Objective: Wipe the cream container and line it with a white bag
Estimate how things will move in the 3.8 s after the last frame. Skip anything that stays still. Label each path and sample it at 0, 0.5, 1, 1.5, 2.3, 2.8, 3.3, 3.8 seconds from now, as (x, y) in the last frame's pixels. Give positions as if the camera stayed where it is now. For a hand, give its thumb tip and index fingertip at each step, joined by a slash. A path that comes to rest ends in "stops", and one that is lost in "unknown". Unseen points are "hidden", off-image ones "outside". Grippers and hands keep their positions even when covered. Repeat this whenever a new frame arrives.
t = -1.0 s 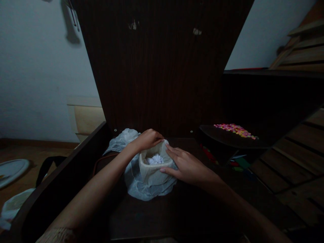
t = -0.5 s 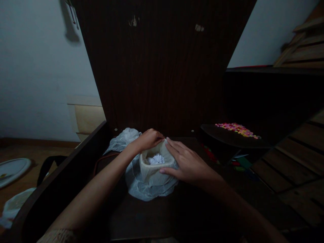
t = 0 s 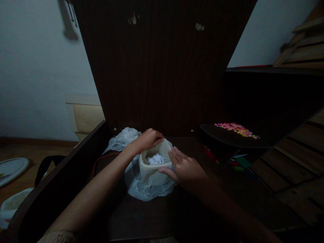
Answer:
white plastic liner bag: (151, 177) (150, 177) (151, 178) (151, 177) (153, 178) (154, 175) (155, 173) (155, 169)
left hand: (163, 140)/(165, 141) (163, 140)/(165, 140) (163, 140)/(165, 140) (162, 139)/(165, 141) (146, 135)/(149, 135) (139, 189)/(137, 172) (132, 182)/(138, 169) (130, 168)/(130, 154)
right hand: (159, 171)/(168, 152) (152, 183)/(165, 168) (149, 190)/(160, 171) (151, 191)/(159, 172) (145, 186)/(155, 171) (179, 144)/(174, 138) (172, 168)/(167, 160) (181, 149)/(171, 146)

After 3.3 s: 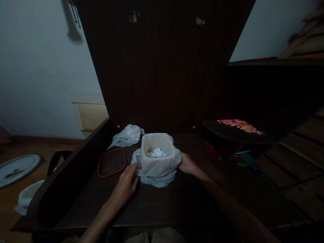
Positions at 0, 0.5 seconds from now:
left hand: (136, 176)/(141, 163) (133, 162)/(133, 149)
right hand: (174, 163)/(169, 155) (182, 144)/(173, 141)

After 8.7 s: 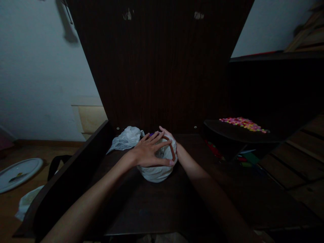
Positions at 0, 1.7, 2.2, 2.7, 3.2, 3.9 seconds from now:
cream plastic container: (158, 161) (174, 149) (181, 137) (181, 134) (182, 131) (181, 132)
white plastic liner bag: (157, 169) (174, 157) (180, 143) (181, 140) (181, 136) (181, 136)
brown square rim: (160, 149) (174, 139) (181, 128) (182, 126) (182, 123) (182, 123)
left hand: (174, 165)/(171, 141) (179, 165)/(167, 134) (185, 149)/(176, 127) (184, 145)/(173, 123) (184, 140)/(172, 123) (159, 143)/(155, 130)

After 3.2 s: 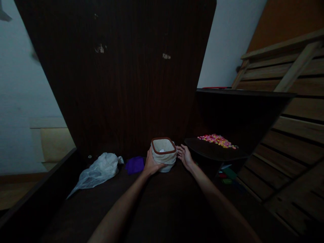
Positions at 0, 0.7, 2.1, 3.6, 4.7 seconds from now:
left hand: (167, 164)/(154, 145) (138, 173)/(135, 157) (127, 219)/(133, 193) (127, 219)/(133, 194) unknown
right hand: (181, 145)/(175, 148) (175, 150)/(172, 141) (141, 213)/(137, 194) (141, 213)/(138, 193) unknown

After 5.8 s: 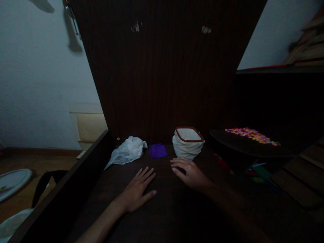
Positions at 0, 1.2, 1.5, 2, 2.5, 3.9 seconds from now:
cream plastic container: (188, 144) (186, 144) (188, 146) (166, 172) (159, 175) (156, 179)
white plastic liner bag: (188, 148) (184, 150) (185, 153) (163, 183) (155, 183) (159, 191)
brown square rim: (189, 134) (187, 134) (189, 134) (166, 158) (159, 167) (157, 170)
left hand: (155, 193)/(158, 174) (155, 193)/(157, 174) (155, 192)/(156, 173) (160, 197)/(149, 163) (164, 205)/(147, 163) (161, 203)/(154, 166)
right hand: (173, 169)/(168, 167) (178, 137)/(193, 131) (179, 139)/(196, 131) (158, 168)/(173, 149) (147, 179)/(165, 155) (165, 200)/(154, 149)

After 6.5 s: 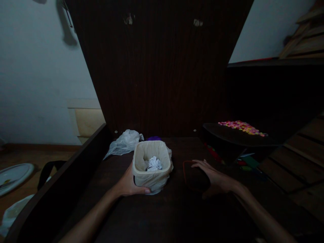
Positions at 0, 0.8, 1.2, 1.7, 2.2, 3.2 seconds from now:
white plastic liner bag: (152, 178) (153, 177) (153, 176) (151, 169) (151, 162) (149, 144)
left hand: (149, 192)/(145, 155) (135, 182)/(141, 171) (137, 181)/(143, 170) (132, 178)/(127, 160) (130, 170)/(112, 157) (118, 128)/(124, 128)
right hand: (205, 200)/(191, 169) (169, 179)/(162, 164) (169, 171)/(162, 167) (173, 171)/(180, 151) (178, 160)/(188, 146) (174, 124)/(168, 119)

